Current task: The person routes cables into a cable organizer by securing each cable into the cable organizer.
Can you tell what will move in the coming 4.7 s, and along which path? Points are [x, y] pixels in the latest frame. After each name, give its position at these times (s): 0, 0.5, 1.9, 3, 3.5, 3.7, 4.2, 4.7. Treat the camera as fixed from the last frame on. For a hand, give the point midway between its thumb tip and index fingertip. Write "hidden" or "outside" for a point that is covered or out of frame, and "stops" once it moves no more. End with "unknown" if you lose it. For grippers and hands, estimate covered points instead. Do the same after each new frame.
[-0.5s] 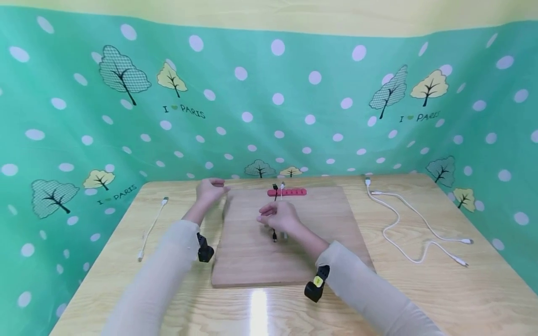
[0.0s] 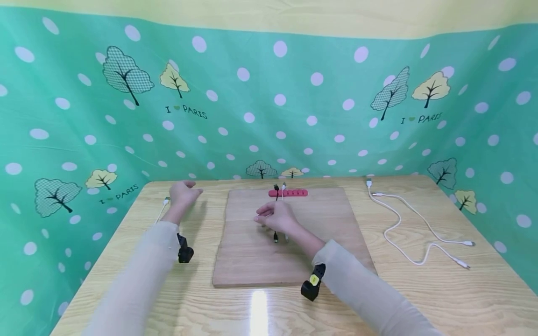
short white USB cable: [160, 216] hidden [177, 200] hidden [188, 227] [191, 227] [195, 229] [203, 221]
left hand: [193, 187] [172, 198] [162, 209] unknown
right hand: [252, 217] [251, 218] [242, 218] [232, 218] [221, 221] [214, 224] [196, 234] [192, 237]

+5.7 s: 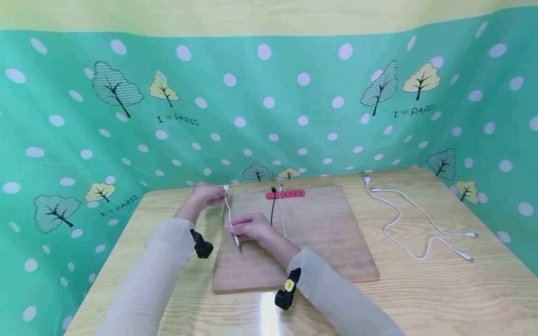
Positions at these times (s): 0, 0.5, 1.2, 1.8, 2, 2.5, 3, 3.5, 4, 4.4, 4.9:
short white USB cable: [230, 216] [249, 213] [276, 208] [288, 207] [289, 208] [288, 208] [289, 210] stops
left hand: [222, 193] [243, 189] [269, 183] [280, 182] [281, 181] stops
right hand: [225, 229] [245, 227] [273, 222] [287, 224] stops

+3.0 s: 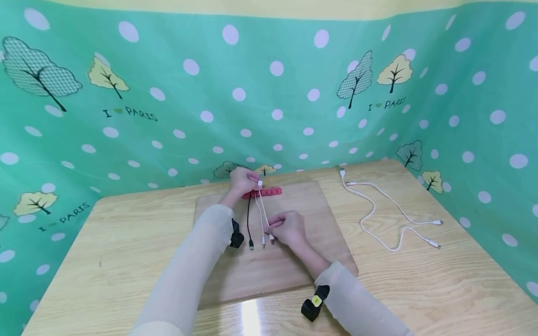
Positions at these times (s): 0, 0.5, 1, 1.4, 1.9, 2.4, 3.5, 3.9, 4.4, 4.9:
short white USB cable: [265, 211] [265, 210] [266, 208] [267, 207] [265, 209] [265, 214] [251, 219] stops
left hand: [257, 183] [258, 185] [258, 182] [259, 181] [259, 181] [260, 181] [262, 192] [265, 195] [270, 197] [274, 202]
right hand: [263, 229] [264, 229] [265, 228] [264, 227] [263, 231] [264, 228] [298, 205] [313, 198] [325, 193] [337, 187]

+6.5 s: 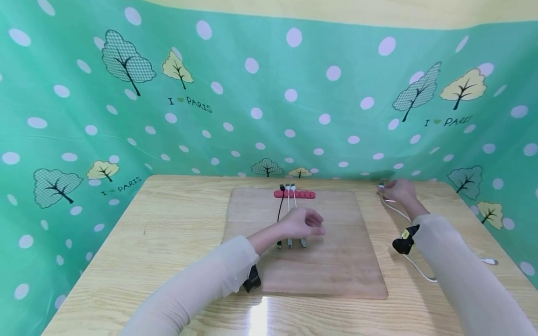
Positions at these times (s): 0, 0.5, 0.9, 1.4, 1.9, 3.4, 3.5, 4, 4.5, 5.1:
long wavy white USB cable: [409, 259] [406, 256] [408, 261] [404, 269] [398, 270] [353, 267] [352, 267] [338, 266] [315, 266] [305, 265]
left hand: [322, 228] [319, 233] [315, 236] [311, 234] [314, 231] [352, 239] [351, 238] [344, 238] [325, 240] [309, 243]
right hand: [382, 191] [379, 193] [375, 190] [372, 189] [360, 190] [313, 190] [312, 189] [308, 186] [305, 177] [305, 174]

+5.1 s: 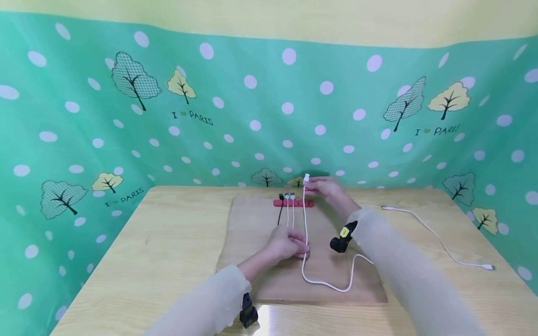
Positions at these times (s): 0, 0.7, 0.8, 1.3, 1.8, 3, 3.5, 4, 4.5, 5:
long wavy white USB cable: [303, 268] [298, 268] [298, 269] [297, 273] [296, 271] [297, 277] [297, 275] [301, 271] stops
left hand: [308, 249] [303, 252] [303, 252] [302, 254] [301, 254] [300, 259] [299, 256] [305, 244] [311, 237] [316, 235]
right hand: [303, 182] [298, 187] [298, 187] [298, 189] [295, 192] [298, 194] [300, 190] [303, 194] [313, 194] [330, 195]

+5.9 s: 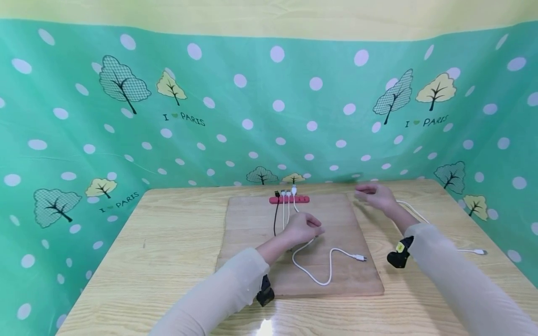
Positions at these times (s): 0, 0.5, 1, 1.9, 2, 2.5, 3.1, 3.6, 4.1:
medium-length white USB cable: [425, 219] [425, 219] [425, 219] [376, 198] [375, 198] [371, 217] [363, 237] [354, 232] [334, 228]
left hand: [321, 230] [329, 229] [337, 230] [346, 227] [346, 227] [348, 226] [351, 226] [357, 231] [337, 230]
right hand: [355, 191] [370, 189] [379, 193] [377, 200] [375, 198] [360, 198] [341, 193] [333, 182] [320, 177]

